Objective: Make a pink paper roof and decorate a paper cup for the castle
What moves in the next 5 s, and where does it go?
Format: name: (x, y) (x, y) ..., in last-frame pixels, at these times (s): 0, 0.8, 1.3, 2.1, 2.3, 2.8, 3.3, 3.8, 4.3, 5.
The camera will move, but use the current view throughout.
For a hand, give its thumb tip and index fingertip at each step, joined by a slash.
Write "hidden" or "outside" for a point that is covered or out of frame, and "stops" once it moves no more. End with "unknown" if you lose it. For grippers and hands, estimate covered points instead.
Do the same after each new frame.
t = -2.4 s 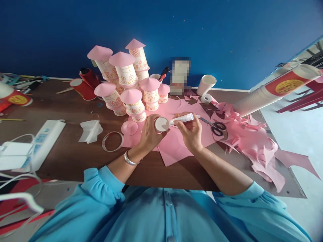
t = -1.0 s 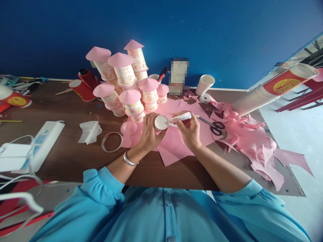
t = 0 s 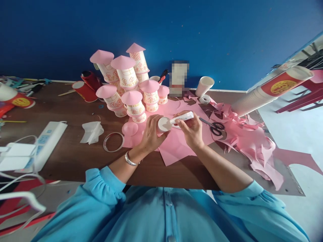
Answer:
short white paper cup: (164, 124) (172, 136) stops
white and blue glue tube: (184, 117) (197, 131) (169, 158) (168, 154) (168, 155) (173, 162) (195, 151) (190, 145) (189, 146) (187, 148)
left hand: (168, 130)/(163, 117) (176, 143)/(168, 118) (179, 163)/(178, 153) (176, 155)/(171, 154) (176, 156)/(171, 159) (183, 164)/(178, 158) (172, 147)/(163, 124) (171, 142)/(170, 130) stops
right hand: (176, 118)/(179, 117) (202, 130)/(195, 131) (182, 153)/(175, 160) (178, 159)/(171, 158) (176, 160)/(173, 158) (180, 164)/(174, 162) (194, 152)/(194, 150) (187, 144)/(186, 142) (186, 147)/(185, 144) (185, 148)/(184, 146)

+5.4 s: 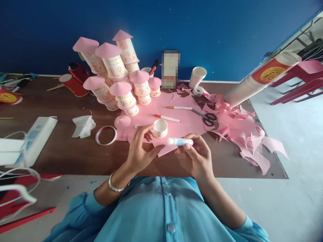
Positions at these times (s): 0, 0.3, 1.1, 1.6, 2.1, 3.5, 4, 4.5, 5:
white and blue glue tube: (180, 142) (164, 147) (163, 145) (171, 141) (184, 118) (160, 144) (187, 113) (187, 116) (187, 116)
pink paper cone roof: (122, 122) (122, 122) (122, 122) (122, 122) (122, 122) (122, 122) (124, 122) (124, 125) (149, 139)
small clear glue cap: (137, 127) (137, 127) (137, 127) (137, 127) hidden (173, 147) hidden hidden hidden
left hand: (164, 144)/(155, 124) (168, 151)/(169, 144) (167, 147)/(163, 149) (167, 151)/(164, 145) (133, 132)/(134, 126) (152, 145)/(153, 136) (127, 126)/(123, 114) (125, 128)/(126, 120) (149, 142)/(155, 131)
right hand: (183, 144)/(183, 141) (175, 147)/(169, 147) (169, 153)/(172, 148) (178, 146)/(182, 143) (191, 121)/(189, 117) (172, 148)/(166, 144) (196, 117)/(193, 108) (185, 127)/(181, 120) (153, 142)/(155, 146)

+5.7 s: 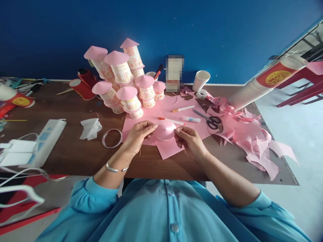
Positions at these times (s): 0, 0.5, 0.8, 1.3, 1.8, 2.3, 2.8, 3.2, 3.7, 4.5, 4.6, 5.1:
left hand: (160, 125)/(154, 130) (161, 123)/(152, 130) (160, 124)/(153, 130) (159, 124)/(155, 129) (160, 124)/(154, 130) (161, 128)/(159, 111) (176, 135)/(179, 117) (174, 136)/(175, 113) (159, 118)/(158, 117) (162, 122)/(161, 124) (162, 123)/(160, 125) (171, 134)/(169, 110)
right hand: (175, 128)/(177, 137) (175, 125)/(177, 133) (174, 126)/(177, 134) (174, 126)/(176, 134) (173, 127)/(176, 135) (184, 130)/(183, 132) (171, 155)/(169, 158) (179, 136)/(173, 131) (169, 132)/(166, 116) (165, 134)/(162, 117) (166, 133)/(162, 118) (161, 148)/(165, 121)

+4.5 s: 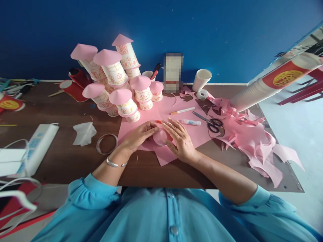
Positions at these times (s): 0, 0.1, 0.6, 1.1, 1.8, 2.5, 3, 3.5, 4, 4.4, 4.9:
left hand: (160, 128)/(159, 129) (160, 129)/(158, 129) (169, 141)/(168, 115) (172, 145)/(171, 116) (175, 143)/(178, 123) (166, 140)/(169, 116) (154, 118)/(154, 118) stops
right hand: (163, 140)/(160, 123) (164, 140)/(160, 123) (159, 155)/(162, 127) (164, 150)/(173, 122) (169, 149)/(175, 122) (163, 155)/(170, 125) (164, 144)/(175, 112) (159, 142)/(167, 114) (154, 139)/(159, 111) (154, 139)/(156, 113) (152, 137)/(157, 110)

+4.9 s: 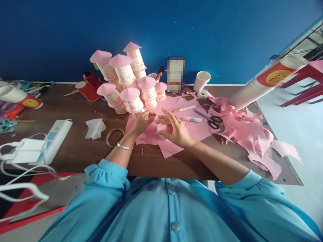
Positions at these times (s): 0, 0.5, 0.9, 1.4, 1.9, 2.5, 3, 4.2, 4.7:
short white paper cup: hidden hidden hidden hidden hidden (165, 129) (165, 117) hidden hidden
pink paper cone roof: (164, 129) (164, 129) (164, 129) (164, 129) (164, 129) (165, 116) (167, 100) (174, 108) (177, 109)
left hand: (158, 116)/(157, 117) (158, 117)/(157, 117) (158, 116)/(157, 117) (157, 116)/(157, 117) (156, 130)/(164, 122) (166, 132)/(164, 117) (172, 117)/(162, 103) (173, 126)/(165, 112) (173, 126)/(166, 112)
right hand: (157, 131)/(162, 105) (158, 130)/(160, 109) (158, 130)/(158, 110) (159, 130)/(159, 109) (182, 119)/(183, 102) (178, 131)/(175, 115) (165, 123)/(169, 105) (183, 109)/(181, 116) (181, 111)/(179, 118)

